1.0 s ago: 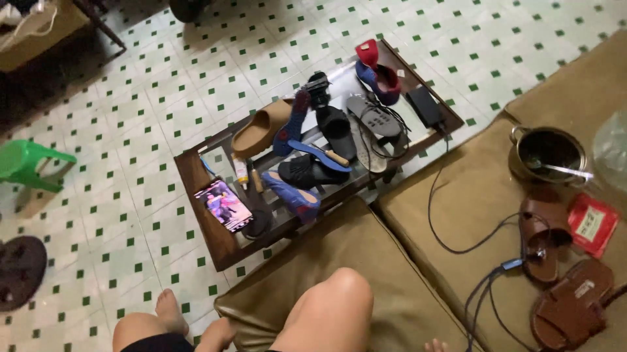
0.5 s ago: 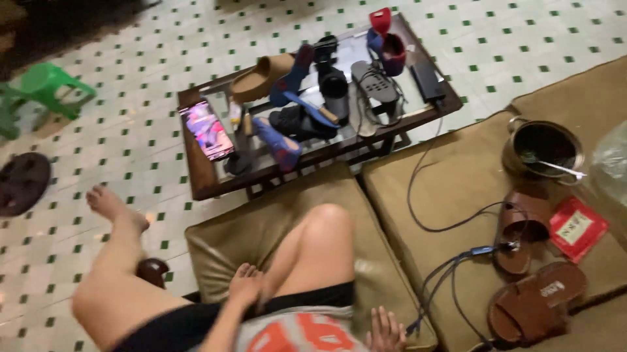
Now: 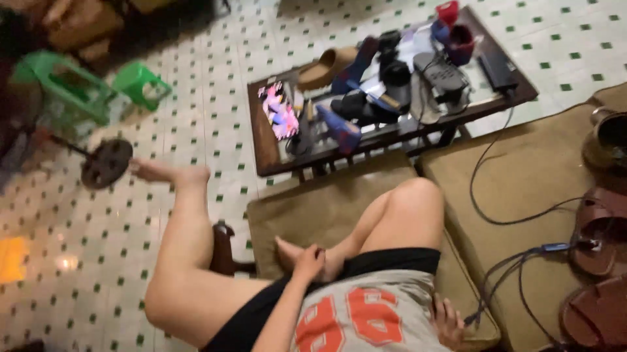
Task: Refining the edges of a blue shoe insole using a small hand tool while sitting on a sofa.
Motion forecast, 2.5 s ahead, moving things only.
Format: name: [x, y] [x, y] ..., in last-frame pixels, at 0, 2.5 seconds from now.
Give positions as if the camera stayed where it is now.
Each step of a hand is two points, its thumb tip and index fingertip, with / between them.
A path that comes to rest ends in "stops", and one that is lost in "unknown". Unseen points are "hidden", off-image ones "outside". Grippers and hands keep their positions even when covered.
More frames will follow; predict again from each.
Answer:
left hand: [322, 255]/[323, 252] [284, 204]/[261, 215]
right hand: [426, 315]/[429, 298] [466, 317]/[464, 302]

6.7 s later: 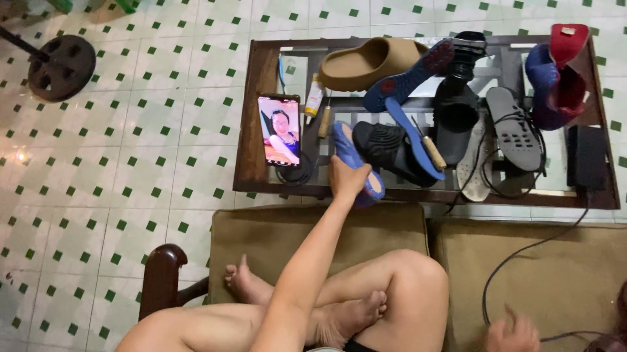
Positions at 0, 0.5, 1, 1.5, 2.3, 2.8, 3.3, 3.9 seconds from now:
blue sneaker with red lining and no outsole: [357, 166] [347, 186] [344, 192] [358, 135] [348, 204] [387, 116] [382, 111] [372, 118]
blue insole: [413, 139] [413, 139] [410, 138] [405, 104] [408, 117] [419, 137] [453, 133] [441, 134]
wooden-handled metal gouge tool: [430, 148] [428, 139] [435, 145] [427, 122] [420, 148] [442, 155] [481, 162] [488, 191]
left hand: [368, 168]/[344, 162] [357, 190]/[338, 180] [349, 190]/[331, 183] [362, 149]/[343, 135] [338, 198]/[339, 191] [386, 143]/[371, 117] [406, 128]/[391, 107] [393, 146]/[407, 146]
right hand: [508, 313]/[508, 297] [422, 140]/[432, 136] [436, 146]/[438, 139] [420, 127]/[421, 121] [413, 151]/[416, 143] [418, 170]/[434, 147] [468, 164]/[471, 164] [477, 177]/[478, 173]

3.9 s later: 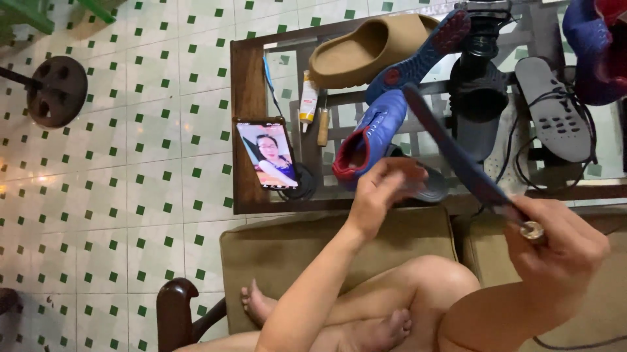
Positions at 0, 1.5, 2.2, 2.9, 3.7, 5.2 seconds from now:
blue insole: [460, 156] outside outside outside outside outside
wooden-handled metal gouge tool: [530, 231] outside outside outside outside outside
left hand: [400, 173]/[418, 167] outside outside outside outside outside
right hand: [512, 208]/[513, 201] outside outside outside outside outside

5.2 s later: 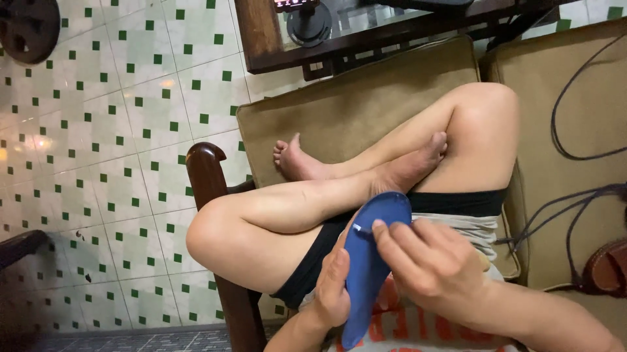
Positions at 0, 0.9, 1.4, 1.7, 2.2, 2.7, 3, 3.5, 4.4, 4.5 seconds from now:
blue insole: [368, 266] [374, 273] [369, 263] [359, 199] [388, 103] [393, 92] [388, 99] [382, 101] [348, 211] [341, 223]
wooden-handled metal gouge tool: [411, 244] [421, 266] [422, 226] [418, 118] [418, 86] [422, 76] [418, 83] [412, 88] [393, 165] [374, 182]
left hand: [339, 250]/[363, 213] [346, 257]/[369, 218] [339, 251]/[362, 209] [331, 179]/[361, 164] outside outside outside [272, 12]/outside [332, 192]/[340, 176] [317, 194]/[340, 183]
right hand: [383, 241]/[377, 230] [388, 260]/[380, 243] [414, 220]/[385, 207] [383, 142]/[379, 119] [392, 72]/[402, 79] [396, 62]/[408, 69] [391, 65]/[401, 72] [383, 70]/[394, 77] [379, 164]/[378, 158] [364, 179]/[364, 176]

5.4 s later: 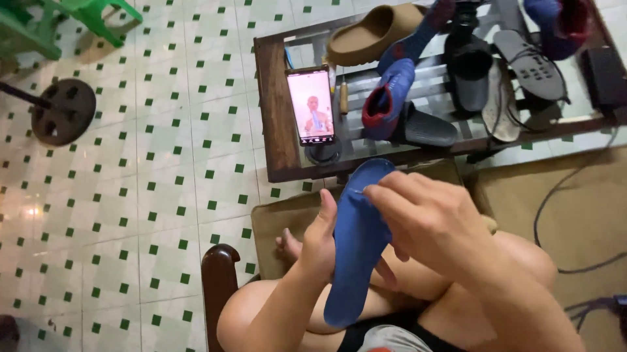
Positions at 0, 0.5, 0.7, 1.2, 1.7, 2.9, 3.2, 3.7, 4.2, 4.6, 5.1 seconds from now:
blue insole: [359, 242] [357, 239] [355, 239] [353, 240] [354, 236] [389, 231] [412, 282] outside outside outside outside
wooden-handled metal gouge tool: [411, 205] [390, 187] [385, 176] [386, 173] [389, 173] [478, 203] [497, 245] outside outside outside outside
left hand: [325, 194]/[372, 204] [326, 206]/[310, 220] [321, 210]/[282, 227] [317, 218]/[287, 225] [323, 213]/[324, 207] [355, 187]/[411, 193] [369, 233]/[432, 235] [361, 339]/[431, 335] outside outside outside
right hand: [412, 215]/[373, 195] [365, 199]/[357, 184] [358, 190]/[354, 175] [370, 179]/[357, 176] [374, 179]/[359, 177] [471, 200]/[469, 201] [491, 240]/[488, 237] outside outside outside outside

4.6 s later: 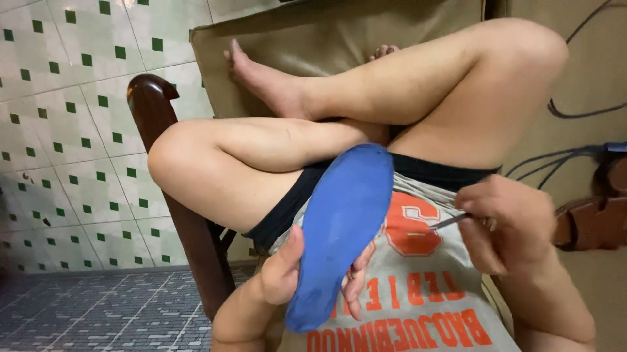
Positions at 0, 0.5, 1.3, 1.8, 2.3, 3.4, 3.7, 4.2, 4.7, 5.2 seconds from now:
blue insole: [340, 235] [355, 233] [349, 233] [350, 234] [355, 227] [355, 221] [354, 219] [356, 218] stops
wooden-handled metal gouge tool: [465, 216] [465, 203] [450, 191] [440, 192] [436, 189] [435, 174] [437, 163] [434, 166] [419, 178] [407, 188]
left hand: [294, 231]/[360, 270] [310, 216]/[370, 264] [309, 223]/[355, 274] [309, 219]/[354, 274] [311, 210]/[356, 267] [314, 204]/[362, 254] [314, 201]/[362, 256] [317, 198]/[367, 250] [315, 198]/[368, 250] [316, 197]/[369, 245]
right hand: [467, 209]/[462, 211] [509, 186]/[476, 196] [487, 170]/[459, 182] [471, 168]/[447, 182] [474, 158]/[444, 179] [471, 152]/[442, 166] [473, 144]/[439, 163] [469, 149]/[436, 164] [462, 154]/[433, 167] [441, 164]/[418, 172]

